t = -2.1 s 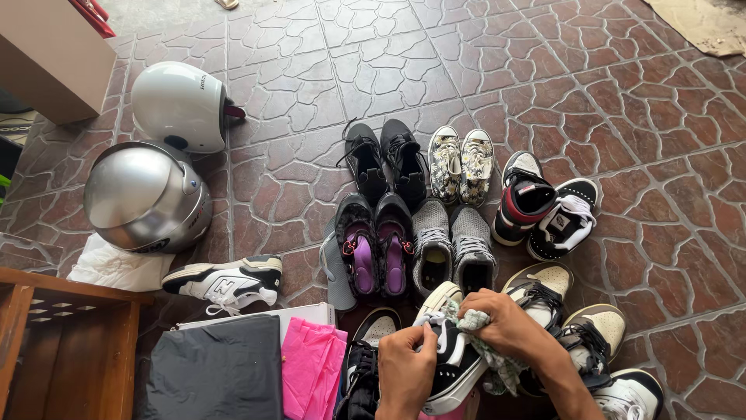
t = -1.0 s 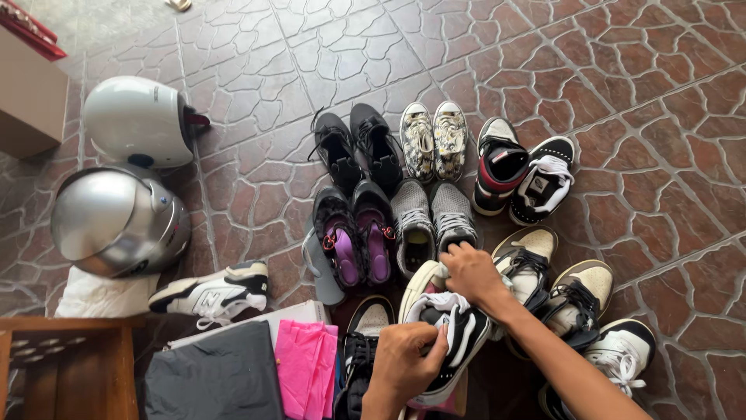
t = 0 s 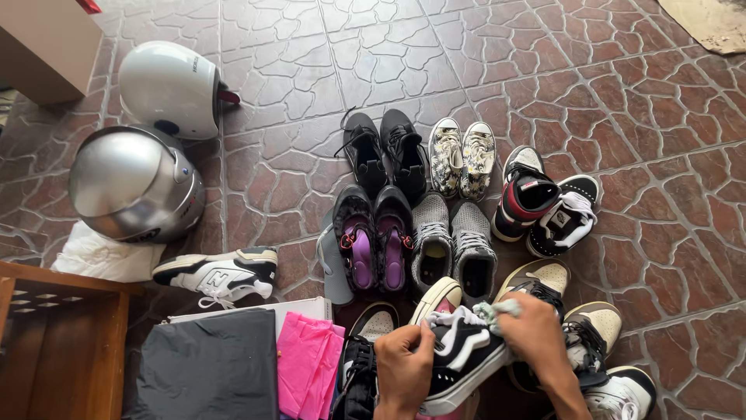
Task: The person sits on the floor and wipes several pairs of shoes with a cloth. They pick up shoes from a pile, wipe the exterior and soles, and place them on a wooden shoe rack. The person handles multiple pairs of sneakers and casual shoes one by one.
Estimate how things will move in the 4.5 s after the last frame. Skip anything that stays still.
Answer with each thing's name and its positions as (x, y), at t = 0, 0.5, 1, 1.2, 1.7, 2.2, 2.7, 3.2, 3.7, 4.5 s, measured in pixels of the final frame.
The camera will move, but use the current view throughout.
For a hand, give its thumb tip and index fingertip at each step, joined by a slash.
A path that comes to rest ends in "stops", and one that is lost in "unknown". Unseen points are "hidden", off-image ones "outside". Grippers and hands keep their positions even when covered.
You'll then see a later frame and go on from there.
black and white Vans sneaker: (464, 356) (478, 334) (464, 354) (432, 334) (429, 311) (430, 344) (364, 282) (333, 306) (334, 302) (350, 300)
green and white patterned cloth: (499, 312) (440, 348) (505, 300) (508, 336) (472, 359) (433, 300) (410, 300) (413, 304) (371, 308) (406, 313)
left hand: (426, 322)/(422, 347) (419, 320)/(425, 334) (426, 329)/(425, 356) (386, 297)/(392, 321) (396, 307)/(426, 302) (396, 313)/(431, 296) (318, 273)/(336, 270) (272, 297)/(291, 283) (287, 294)/(309, 279) (310, 293)/(343, 282)
right hand: (505, 313)/(502, 307) (433, 377)/(440, 344) (500, 300)/(511, 304) (506, 324)/(516, 304) (443, 359)/(452, 289) (412, 305)/(426, 285) (401, 294)/(411, 293) (409, 285)/(419, 284) (362, 305)/(374, 292) (407, 310)/(416, 302)

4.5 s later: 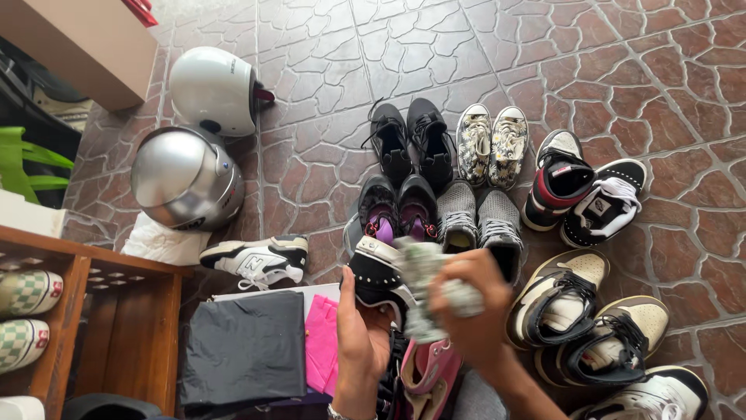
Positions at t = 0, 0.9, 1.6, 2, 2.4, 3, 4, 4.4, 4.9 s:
black and white Vans sneaker: (382, 278) (374, 291) (382, 298) (373, 248) (361, 246) (376, 242) (374, 261) (444, 275) (450, 297)
green and white patterned cloth: (434, 289) (427, 314) (445, 293) (451, 258) (459, 256) (423, 227) (474, 307) (508, 324) (495, 346)
left hand: (344, 270)/(376, 260) (319, 295)/(341, 279) (337, 305)/(360, 276) (308, 257)/(332, 245) (280, 248)/(303, 236) (331, 238)/(358, 224) (289, 265)/(316, 238) (367, 274)/(391, 273) (456, 323)/(434, 270)
right hand: (435, 286)/(443, 278) (421, 312)/(430, 307) (440, 259)/(451, 275) (450, 244)/(457, 260) (468, 239)/(474, 244) (405, 235)/(423, 222) (467, 273)/(472, 250) (481, 281)/(494, 244) (462, 306)/(462, 273)

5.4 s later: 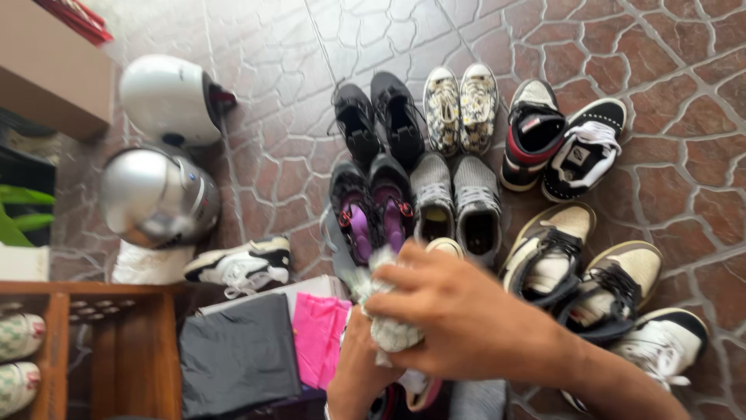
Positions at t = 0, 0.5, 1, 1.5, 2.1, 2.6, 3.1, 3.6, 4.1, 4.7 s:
black and white Vans sneaker: (402, 367) (369, 345) (345, 321) (364, 350) (369, 352) (347, 341) (374, 344) (345, 325) (283, 321) (256, 329)
green and white patterned cloth: (385, 306) (400, 319) (414, 295) (351, 269) (393, 285) (436, 322) (346, 270) (442, 263) (443, 267) (416, 349)
left hand: (409, 338)/(406, 311) (393, 329)/(392, 303) (349, 305)/(334, 288) (357, 302)/(347, 278) (365, 306)/(366, 294) (290, 293)/(334, 286) (323, 287)/(333, 260) (299, 291)/(311, 278) (222, 308)/(269, 324) (200, 369)/(232, 322)
right hand: (393, 358)/(379, 316) (405, 350)/(395, 330) (411, 310)/(422, 301) (344, 308)/(355, 272) (391, 276)/(405, 273) (426, 326)/(421, 319) (359, 301)/(360, 255) (443, 259)/(445, 249) (447, 268)/(455, 252) (407, 344)/(406, 309)

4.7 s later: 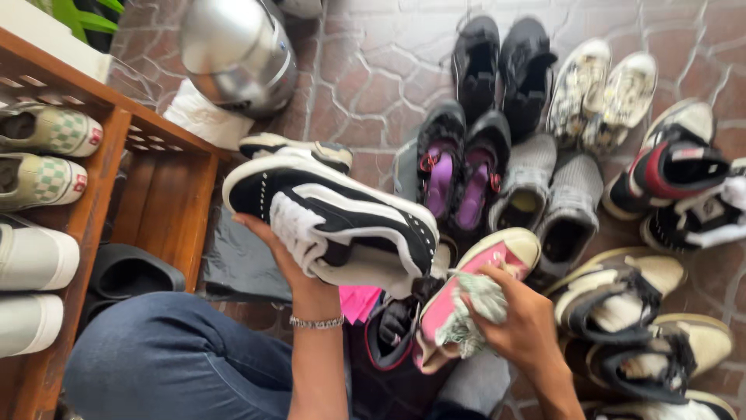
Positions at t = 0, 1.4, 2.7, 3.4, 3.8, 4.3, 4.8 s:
black and white Vans sneaker: (332, 219) outside outside outside stops
black and white Vans sneaker: (699, 213) (699, 213) (699, 213) (699, 213) (699, 213) outside outside
green and white patterned cloth: (472, 309) outside outside outside outside (731, 263) outside
left hand: (249, 228)/(294, 197) outside outside (160, 234)/(178, 203) (580, 258)/(594, 257) (672, 266)/(675, 263) outside
right hand: (464, 300)/(479, 268) outside outside/(10, 412) outside outside (745, 226)/outside outside

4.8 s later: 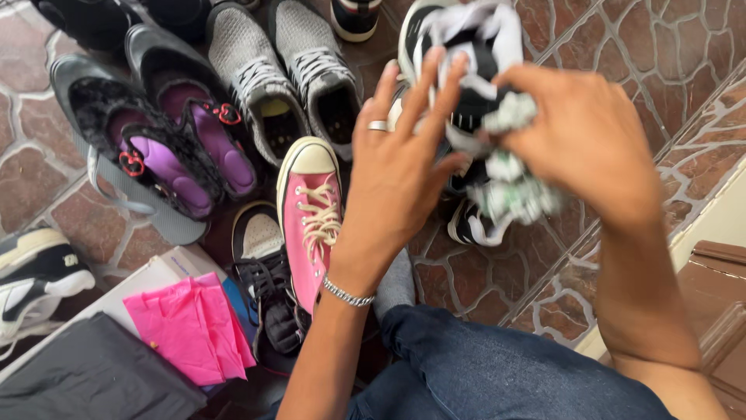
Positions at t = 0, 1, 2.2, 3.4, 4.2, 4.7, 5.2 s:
black and white Vans sneaker: (464, 64) (293, 293) (333, 251) (324, 256) (262, 321) outside (154, 388)
green and white patterned cloth: (515, 163) (306, 290) (348, 263) (337, 151) (303, 200) (158, 309) (187, 400)
left hand: (464, 161)/(450, 79) (251, 319)/(265, 306) (287, 273)/(304, 266) (271, 281)/(298, 293) (186, 349)/(226, 353) outside outside
right hand: (484, 134)/(502, 98) (293, 307)/(297, 298) (295, 265)/(302, 253) (327, 147)/(342, 142) (300, 205)/(309, 204) (169, 324)/(175, 315) outside/(204, 400)

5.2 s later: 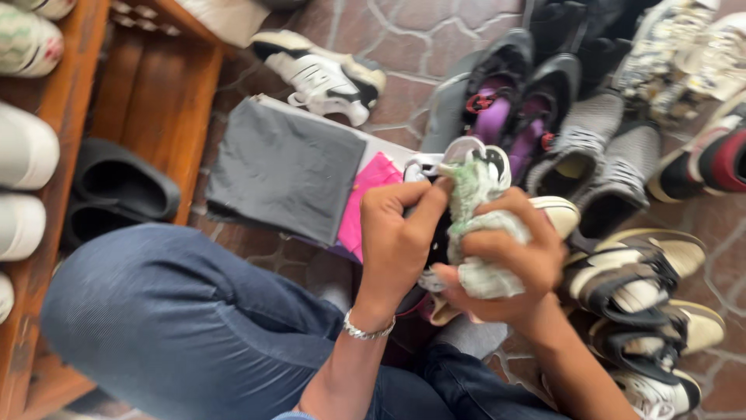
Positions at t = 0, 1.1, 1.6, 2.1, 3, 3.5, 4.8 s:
black and white Vans sneaker: (455, 198) (583, 239) (639, 232) (634, 250) (681, 292) (663, 279) (617, 301)
green and white patterned cloth: (484, 228) (705, 187) outside outside outside outside outside
left hand: (444, 183)/(430, 216) (526, 215)/(524, 175) (576, 289)/(583, 211) (564, 283)/(590, 228) (600, 317)/(612, 259) (650, 315)/(646, 259) (586, 319)/(597, 287)
right hand: (467, 247)/(488, 239) (692, 201)/(670, 178) outside outside outside outside outside

